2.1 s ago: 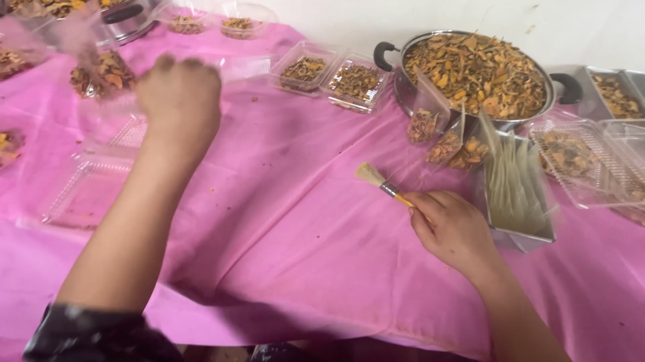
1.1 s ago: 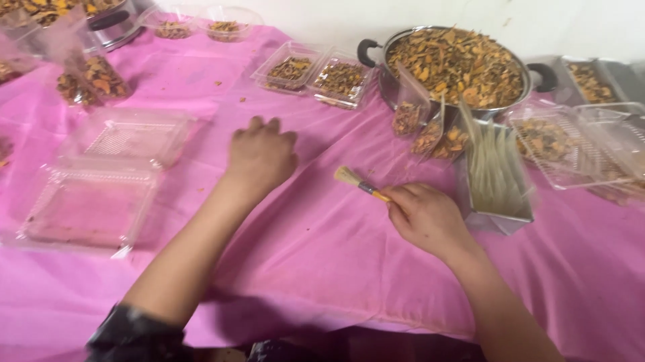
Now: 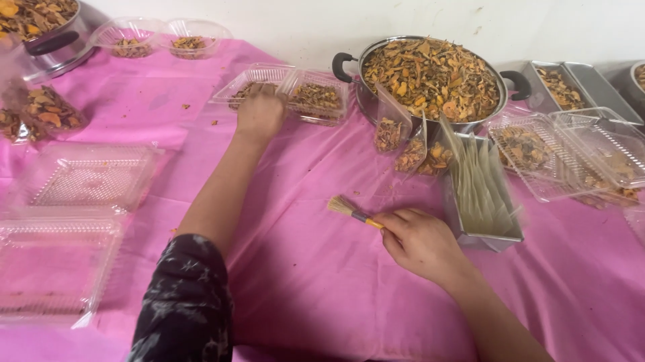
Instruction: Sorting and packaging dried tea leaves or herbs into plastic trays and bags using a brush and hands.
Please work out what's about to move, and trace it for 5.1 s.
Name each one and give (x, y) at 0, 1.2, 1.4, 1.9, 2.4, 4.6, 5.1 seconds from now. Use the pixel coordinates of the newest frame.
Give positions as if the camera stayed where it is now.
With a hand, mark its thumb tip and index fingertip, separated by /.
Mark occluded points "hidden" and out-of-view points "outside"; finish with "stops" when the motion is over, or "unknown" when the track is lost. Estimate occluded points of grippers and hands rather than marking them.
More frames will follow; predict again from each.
yellow-handled brush: (365, 218) (390, 186) (383, 185) (370, 196) (367, 204) (368, 206) (367, 200)
clear clamshell tray of dried herbs: (287, 94) (310, 221) stops
left hand: (283, 106)/(281, 102) (315, 225)/(310, 219) (254, 152)/(248, 144) (68, 218)/(35, 209) (53, 325)/(31, 322) outside outside
right hand: (383, 230)/(375, 220) (401, 210)/(391, 193) (405, 213)/(389, 194) (396, 221)/(378, 201) (393, 225)/(377, 205) (395, 228)/(378, 208) (392, 220)/(378, 201)

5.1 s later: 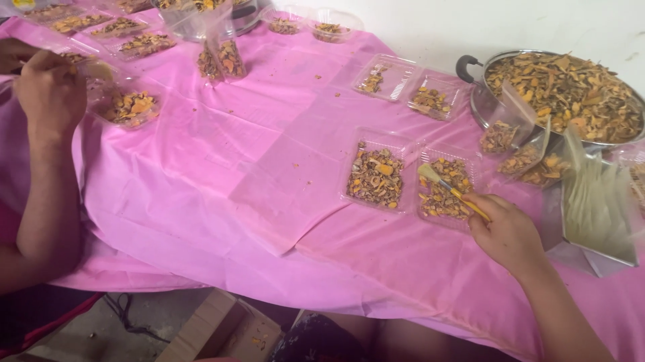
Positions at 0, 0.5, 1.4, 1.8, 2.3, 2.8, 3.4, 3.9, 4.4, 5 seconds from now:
yellow-handled brush: (455, 192) (459, 180) (422, 134) (394, 156) (415, 163) (416, 154) (420, 159) (434, 164) (437, 166) (448, 157)
left hand: (76, 69)/(73, 72) (295, 128)/(297, 114) (367, 133)/(363, 122) (368, 132)/(365, 122) (367, 134)/(364, 124) (368, 133)/(366, 121) (365, 137)/(363, 128) (376, 192)/(372, 188) (389, 170)/(393, 168) (393, 158)/(402, 154)
right hand: (476, 216)/(465, 196) (480, 199)/(482, 181) (444, 139)/(450, 129) (408, 156)/(412, 146) (438, 142)/(437, 139) (444, 139)/(436, 140) (435, 142)/(429, 149) (457, 143)/(449, 149) (474, 147)/(463, 151) (488, 147)/(481, 149)

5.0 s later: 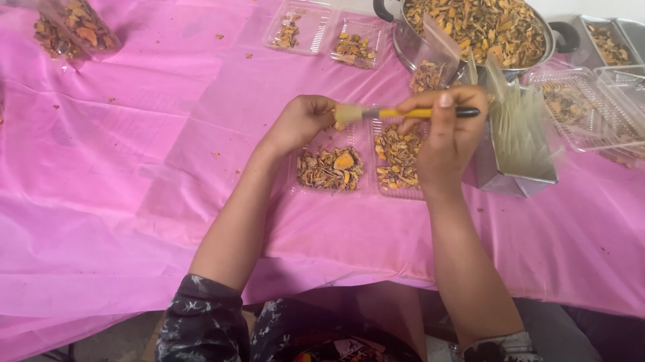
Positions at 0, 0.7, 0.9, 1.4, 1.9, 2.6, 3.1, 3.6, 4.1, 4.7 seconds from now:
yellow-handled brush: (398, 113) (372, 125) (379, 105) (382, 116) (378, 131) (384, 117) (386, 118) (374, 120) (387, 123) (396, 115)
large orange dried slice: (344, 161) (344, 161) (344, 161) (344, 161) (344, 161) (344, 161) (344, 161) (344, 161) (347, 164) (336, 112)
small dried herb piece: (336, 119) (332, 103) (330, 103) (328, 96) (330, 100) hidden hidden hidden hidden hidden
left hand: (336, 121)/(344, 115) (331, 102)/(340, 95) (328, 102)/(336, 90) (326, 98)/(332, 88) (328, 101)/(333, 91) (315, 120)/(316, 109) (317, 144)/(313, 147) (324, 109)/(332, 109) (348, 161)/(328, 156) (332, 102)/(340, 112)
right hand: (440, 95)/(431, 97) (394, 108)/(408, 109) (402, 107)/(413, 101) (412, 109)/(415, 104) (401, 111)/(402, 109) (404, 103)/(404, 104) (403, 102)/(405, 103) (401, 105)/(405, 106) (405, 100)/(409, 105) (427, 111)/(421, 107)

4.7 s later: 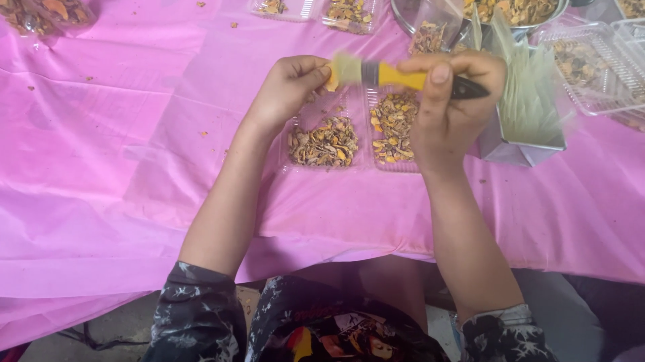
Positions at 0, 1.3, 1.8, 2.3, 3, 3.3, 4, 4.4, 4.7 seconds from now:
yellow-handled brush: (398, 77) (381, 91) (378, 91) (390, 96) (385, 104) (377, 103) (391, 91) (403, 75) (394, 80)
small dried herb piece: hidden hidden hidden hidden (337, 84) (319, 68) hidden hidden hidden
left hand: (329, 69)/(337, 80) (338, 92)/(326, 101) (334, 80)/(336, 81) (293, 96)/(300, 99) (336, 81)/(340, 86) (318, 68)/(320, 70) (321, 109)/(314, 122) (340, 82)/(346, 83) (335, 73)/(340, 73)
right hand: (432, 70)/(426, 69) (414, 68)/(417, 70) (409, 72)/(405, 74) (413, 66)/(417, 73) (414, 67)/(415, 73) (399, 72)/(403, 79) (418, 63)/(420, 72) (438, 64)/(439, 63) (434, 63)/(433, 62)

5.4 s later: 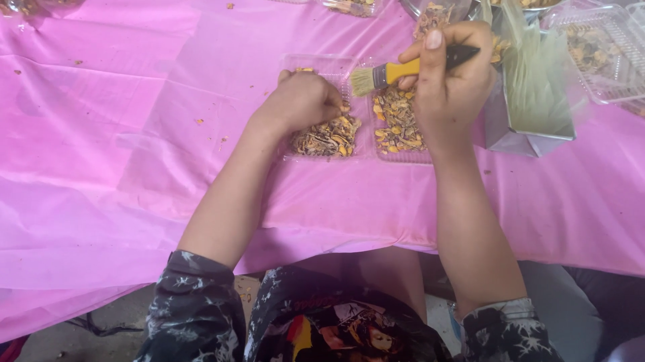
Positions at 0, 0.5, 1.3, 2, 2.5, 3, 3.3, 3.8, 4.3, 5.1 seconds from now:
yellow-handled brush: (403, 70) (397, 65) (390, 82) (371, 98) (399, 77) (384, 98) (384, 99) (399, 79) (400, 82) (395, 70)
left hand: (332, 114)/(330, 120) (329, 71)/(333, 81) (330, 122)/(328, 121) (310, 75)/(316, 77) (347, 137)/(339, 122) (330, 89)/(329, 93) (329, 87)/(336, 95) (336, 110)/(339, 112) (334, 124)/(350, 122) (326, 83)/(322, 84)
right hand: (436, 32)/(435, 42) (426, 46)/(428, 47) (414, 40)/(419, 53) (383, 59)/(389, 68) (428, 36)/(429, 46) (409, 50)/(412, 62) (404, 49)/(408, 63) (434, 40)/(433, 49) (430, 39)/(431, 50) (437, 43)/(440, 46)

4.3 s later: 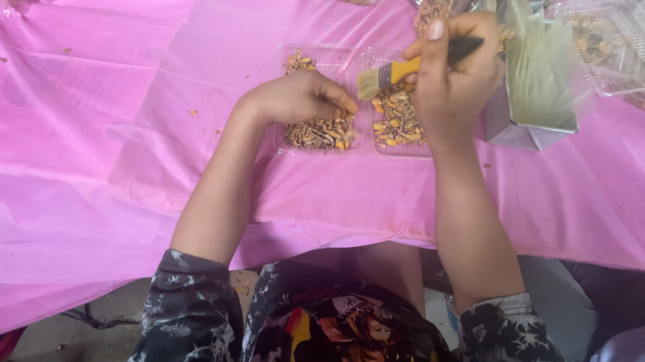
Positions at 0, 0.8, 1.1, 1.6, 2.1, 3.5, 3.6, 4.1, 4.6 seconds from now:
yellow-handled brush: (407, 68) (402, 56) (397, 64) (401, 72) (398, 71) (405, 76) (406, 79) (422, 73) (422, 75)
pale dried herb sliver: hidden hidden hidden hidden hidden hidden hidden (366, 100) (354, 85)
left hand: (336, 113)/(352, 112) (327, 71)/(323, 71) (335, 52)/(335, 51) (309, 31)/(309, 34) (308, 75)/(293, 72) (276, 65)/(296, 56) (304, 85)/(326, 67) (351, 107)/(361, 108) (350, 79)/(369, 62)
right hand: (440, 22)/(440, 35) (449, 26)/(450, 30) (447, 36)/(431, 36) (438, 26)/(433, 39) (425, 27)/(425, 41) (437, 37)/(439, 51) (442, 37)/(442, 51) (468, 28)/(465, 43) (466, 29)/(462, 48)

